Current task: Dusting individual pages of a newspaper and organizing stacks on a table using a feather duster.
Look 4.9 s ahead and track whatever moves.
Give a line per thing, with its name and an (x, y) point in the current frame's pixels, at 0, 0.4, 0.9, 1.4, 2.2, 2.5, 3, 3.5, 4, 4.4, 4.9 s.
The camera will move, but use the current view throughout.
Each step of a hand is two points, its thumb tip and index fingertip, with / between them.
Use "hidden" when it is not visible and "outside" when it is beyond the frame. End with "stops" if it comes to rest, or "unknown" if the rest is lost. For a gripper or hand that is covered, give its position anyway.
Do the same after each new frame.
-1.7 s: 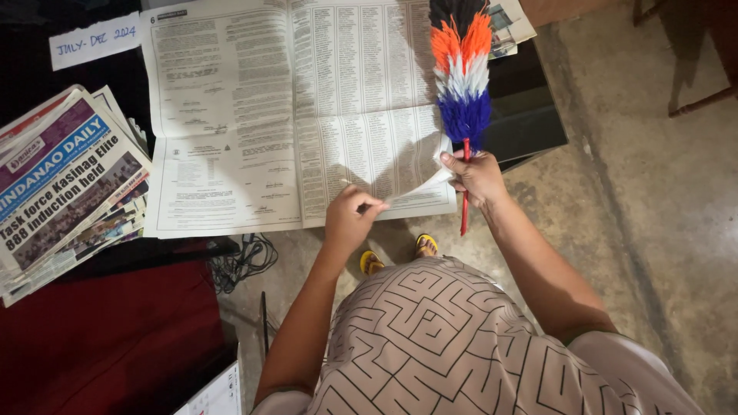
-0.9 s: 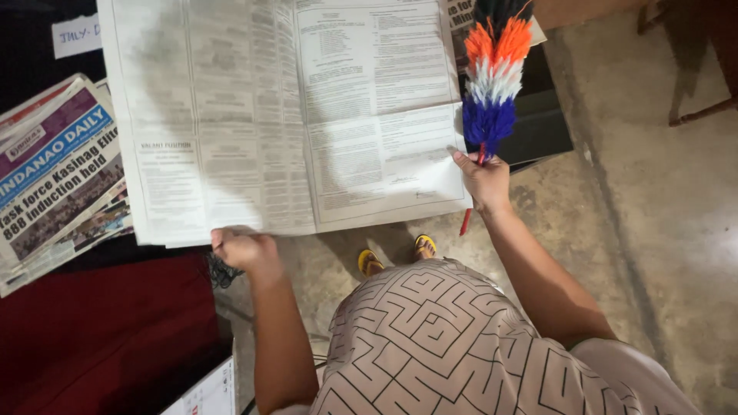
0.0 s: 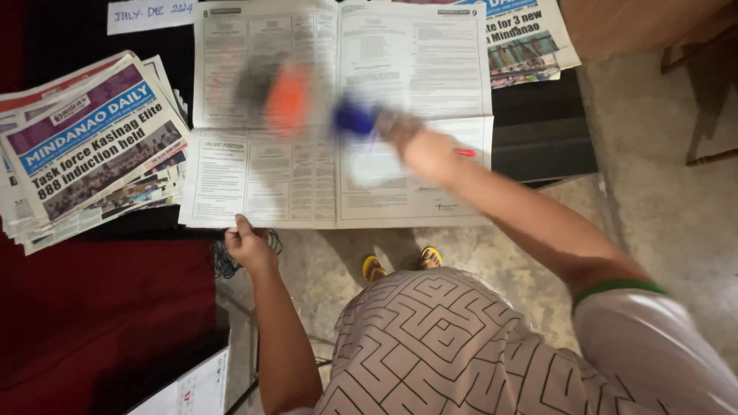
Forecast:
multicolored feather duster: (323, 110) (388, 111) (538, 85) (550, 89) (451, 120) (454, 116) (391, 36) (397, 71) (425, 212) (597, 128) (555, 130)
left hand: (237, 217)/(241, 225) (236, 218)/(242, 228) (381, 230)/(377, 216) (413, 220)/(413, 221) (246, 206)/(248, 193) (223, 206)/(233, 217) (230, 211)/(236, 228) (233, 211)/(238, 228) (362, 226)/(349, 218) (415, 241)/(423, 231) (409, 230)/(408, 224)
right hand: (402, 138)/(394, 131) (470, 154)/(468, 139) (554, 153)/(555, 143) (548, 161)/(545, 160) (494, 178)/(492, 178) (491, 180)/(489, 178) (426, 120)/(423, 96) (454, 142)/(456, 133) (494, 233)/(499, 236) (586, 199)/(586, 197) (553, 199)/(553, 198)

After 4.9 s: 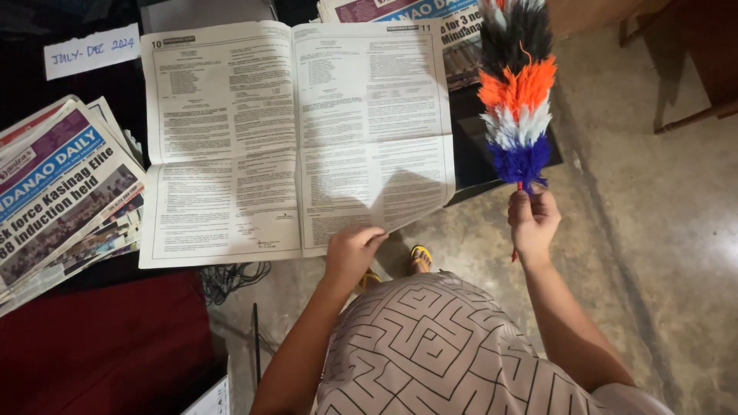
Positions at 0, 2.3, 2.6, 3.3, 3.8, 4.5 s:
multicolored feather duster: (518, 124) (424, 59) (443, 124) (551, 116) (540, 116) (551, 112)
newspaper with red weightlifter ad: (297, 148) (312, 143) (306, 152) stops
left hand: (385, 239)/(384, 234) (203, 248)/(206, 257) (205, 252)/(201, 266) (398, 261)/(398, 248) (389, 252)/(387, 248) (329, 226)/(330, 227)
right hand: (524, 192)/(524, 191) (468, 140)/(454, 120) (489, 187)/(486, 180) (509, 176)/(508, 191) (502, 177)/(501, 189) (533, 176)/(497, 180)

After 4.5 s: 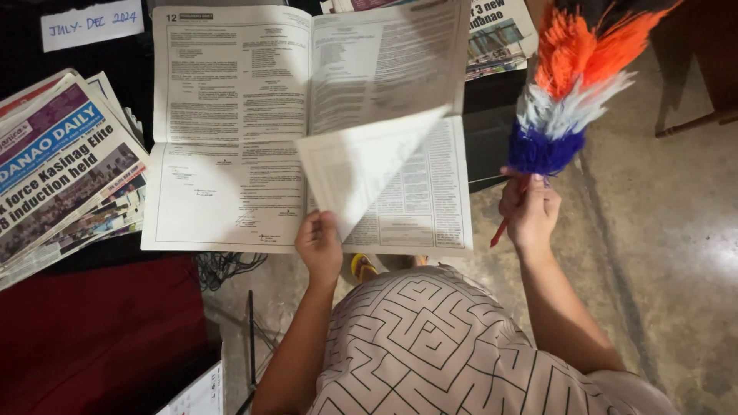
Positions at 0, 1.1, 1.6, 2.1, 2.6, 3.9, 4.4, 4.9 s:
multicolored feather duster: (563, 106) (336, 204) (289, 215) (367, 172) (444, 87) (352, 106) (370, 102) (481, 80)
newspaper with red weightlifter ad: (308, 136) (312, 129) (318, 130) (317, 136) (307, 143) (269, 162) (266, 154) (193, 145)
left hand: (329, 213)/(331, 215) (203, 232)/(213, 239) (214, 235)/(225, 242) (213, 240)/(224, 248) (376, 261)/(375, 245) (302, 252)/(288, 244) (343, 214)/(327, 179) (164, 202)/(159, 202)
right hand: (540, 171)/(503, 173) (429, 200)/(410, 192) (364, 184)/(362, 178) (440, 168)/(443, 154) (493, 153)/(490, 151) (411, 146)/(419, 149) (428, 154)/(429, 160) (512, 153)/(507, 160)

